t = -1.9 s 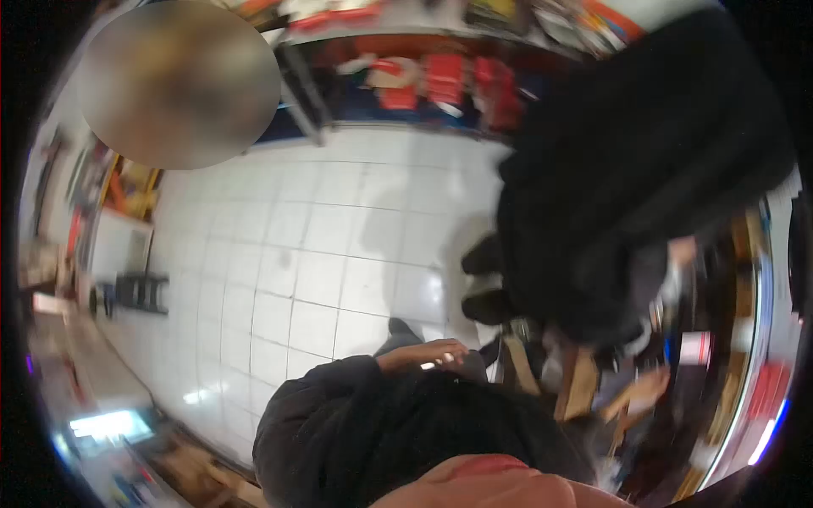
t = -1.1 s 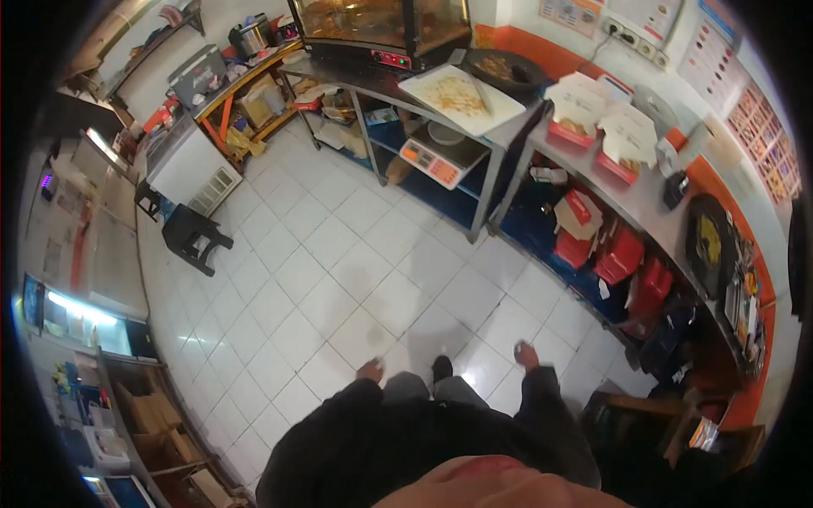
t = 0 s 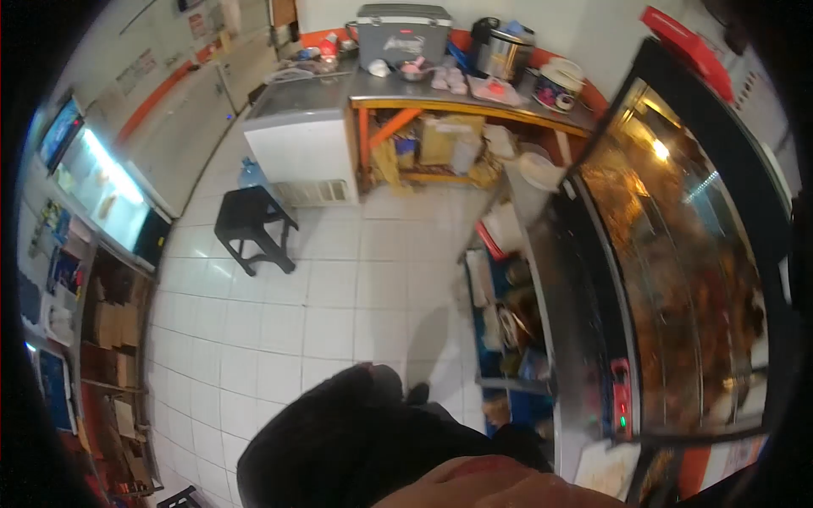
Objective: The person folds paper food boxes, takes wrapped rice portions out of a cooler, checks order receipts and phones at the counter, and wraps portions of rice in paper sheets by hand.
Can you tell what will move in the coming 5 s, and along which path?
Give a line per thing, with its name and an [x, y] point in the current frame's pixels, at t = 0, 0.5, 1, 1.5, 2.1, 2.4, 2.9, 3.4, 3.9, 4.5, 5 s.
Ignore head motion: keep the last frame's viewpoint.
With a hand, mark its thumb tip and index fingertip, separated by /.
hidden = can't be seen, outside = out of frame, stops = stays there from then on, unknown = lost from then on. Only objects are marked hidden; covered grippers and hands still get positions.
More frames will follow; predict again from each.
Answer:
pink plastic scoop: [412, 67] [412, 67] [412, 67] [412, 76] [431, 65] [419, 68] stops
translucent rice paddle: hidden hidden [415, 64] [415, 64] [415, 64] [415, 64] [434, 59] [437, 69] stops
white rice portion: hidden hidden hidden hidden [380, 56] [379, 59] [375, 78] [390, 67] [401, 63] [392, 65] [390, 74]
white wrapping paper sheet: hidden hidden hidden hidden [380, 56] [379, 58] [375, 76] [390, 62] [400, 55] [390, 56] [388, 63]
left hand: [375, 371]/[375, 368] [332, 275]/[330, 278] [404, 122]/[406, 126] [392, 62]/[391, 61] [383, 61]/[378, 52] [381, 63]/[376, 54] [377, 78]/[372, 71] [390, 57]/[386, 58] [389, 52]/[390, 55] [385, 52]/[394, 57] [385, 59]/[387, 65]
right hand: [489, 407]/[494, 400] [452, 235]/[448, 230] [438, 94]/[439, 93] [421, 64]/[417, 61] [437, 60]/[436, 57] [423, 66]/[426, 63] [438, 60]/[440, 58] [396, 60]/[393, 68] [405, 51]/[408, 51] [396, 62]/[400, 57] [397, 56]/[399, 57]

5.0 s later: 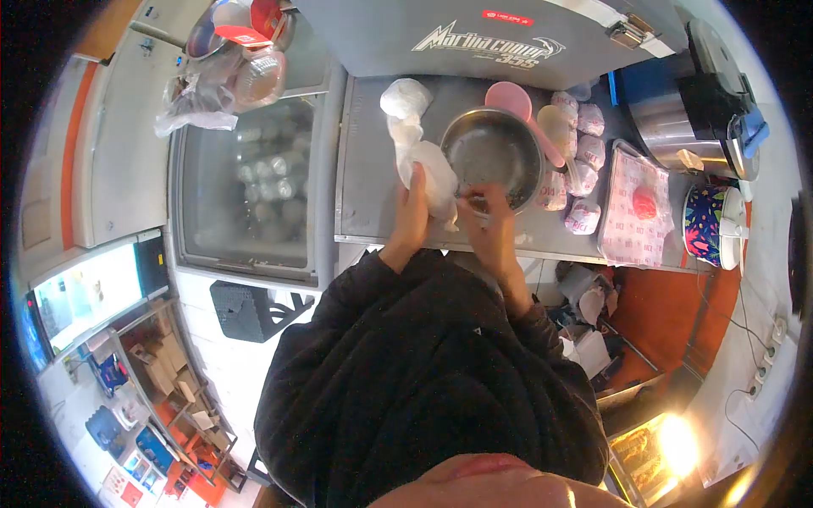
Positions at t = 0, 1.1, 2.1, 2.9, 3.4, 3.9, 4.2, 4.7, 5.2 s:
white rice portion: [431, 179] [480, 189] [500, 165] [500, 165] [500, 165] [500, 165] [500, 165] [507, 162] [510, 162]
white rice portion: [405, 98] [405, 98] [405, 98] [405, 98] [405, 98] [405, 98] [405, 98] [414, 112] [438, 178]
white wrapping paper sheet: [426, 171] [505, 169] [564, 167] [635, 205] stops
white wrapping paper sheet: [405, 98] [405, 98] [405, 98] [405, 98] [405, 98] [405, 98] [405, 98] [414, 112] [438, 178]
small red paperweight: [644, 203] [644, 203] [644, 203] [650, 198] [654, 194] [660, 184] [663, 187] [657, 185] [657, 185]
left hand: [417, 166]/[425, 160] [479, 184]/[479, 160] [454, 191]/[456, 170] [660, 166]/[655, 158] [640, 177]/[646, 162] [617, 226]/[630, 176] [604, 164]/[595, 121] [421, 114]/[399, 91] [403, 167]/[423, 158]
right hand: [460, 200]/[467, 191] [525, 192]/[515, 184] [610, 184]/[609, 175] [643, 206]/[658, 192] [657, 202]/[666, 185] [660, 192]/[667, 174] [669, 189]/[687, 187] [491, 167]/[495, 148] [470, 171]/[466, 159]

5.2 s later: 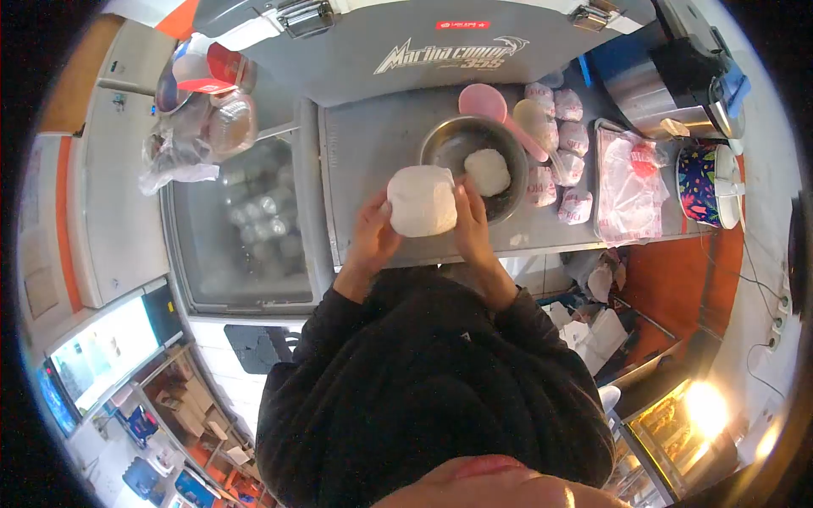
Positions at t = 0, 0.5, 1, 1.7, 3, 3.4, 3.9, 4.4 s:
pink plastic scoop: [489, 109] [489, 109] [489, 109] [489, 109] [489, 109] [489, 109] [517, 84] [455, 191]
white rice portion: [422, 201] [457, 232] [453, 243] [426, 208] [464, 211] [442, 201] [437, 199] hidden
white wrapping paper sheet: [422, 201] [452, 233] [456, 232] [437, 194] [465, 206] [441, 199] [433, 199] [441, 171]
left hand: [385, 198]/[403, 184] [424, 250]/[418, 217] [441, 226]/[452, 216] [389, 191]/[420, 181] [415, 196]/[452, 183] [412, 199]/[437, 182] [415, 205]/[430, 185] [456, 199]/[433, 170]
right hand: [451, 189]/[446, 176] [484, 198]/[469, 195] [516, 169]/[524, 171] [486, 198]/[482, 187] [392, 287]/[378, 276] [510, 118]/[514, 105] [532, 105]/[539, 87] [484, 213]/[480, 174]

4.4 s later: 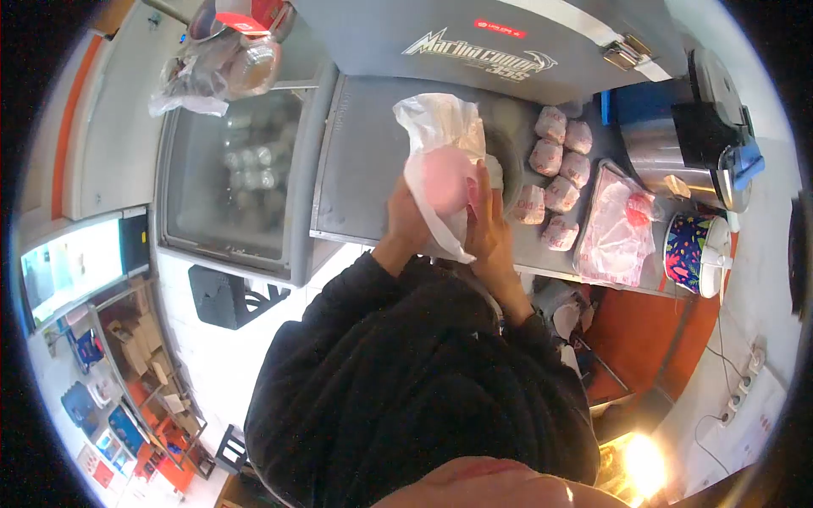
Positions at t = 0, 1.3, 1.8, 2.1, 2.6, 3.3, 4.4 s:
pink plastic scoop: [448, 180] hidden [464, 185] [475, 182] [537, 139] [503, 121] [503, 121]
white rice portion: hidden hidden [469, 183] [477, 177] [447, 168] stops
white wrapping paper sheet: [440, 159] [433, 158] [441, 154] [356, 122] [295, 116] [585, 226] [633, 234]
left hand: [447, 188]/[432, 156] [468, 242]/[463, 174] [414, 184]/[420, 162] [311, 158]/[299, 135] [258, 140]/[269, 126] [545, 226]/[539, 198] [616, 217]/[610, 208]
right hand: [471, 209]/[477, 169] [437, 199]/[455, 177] [441, 210]/[448, 191] [460, 209]/[473, 187] [530, 160]/[556, 137] [623, 228]/[618, 222] [661, 222]/[668, 209]

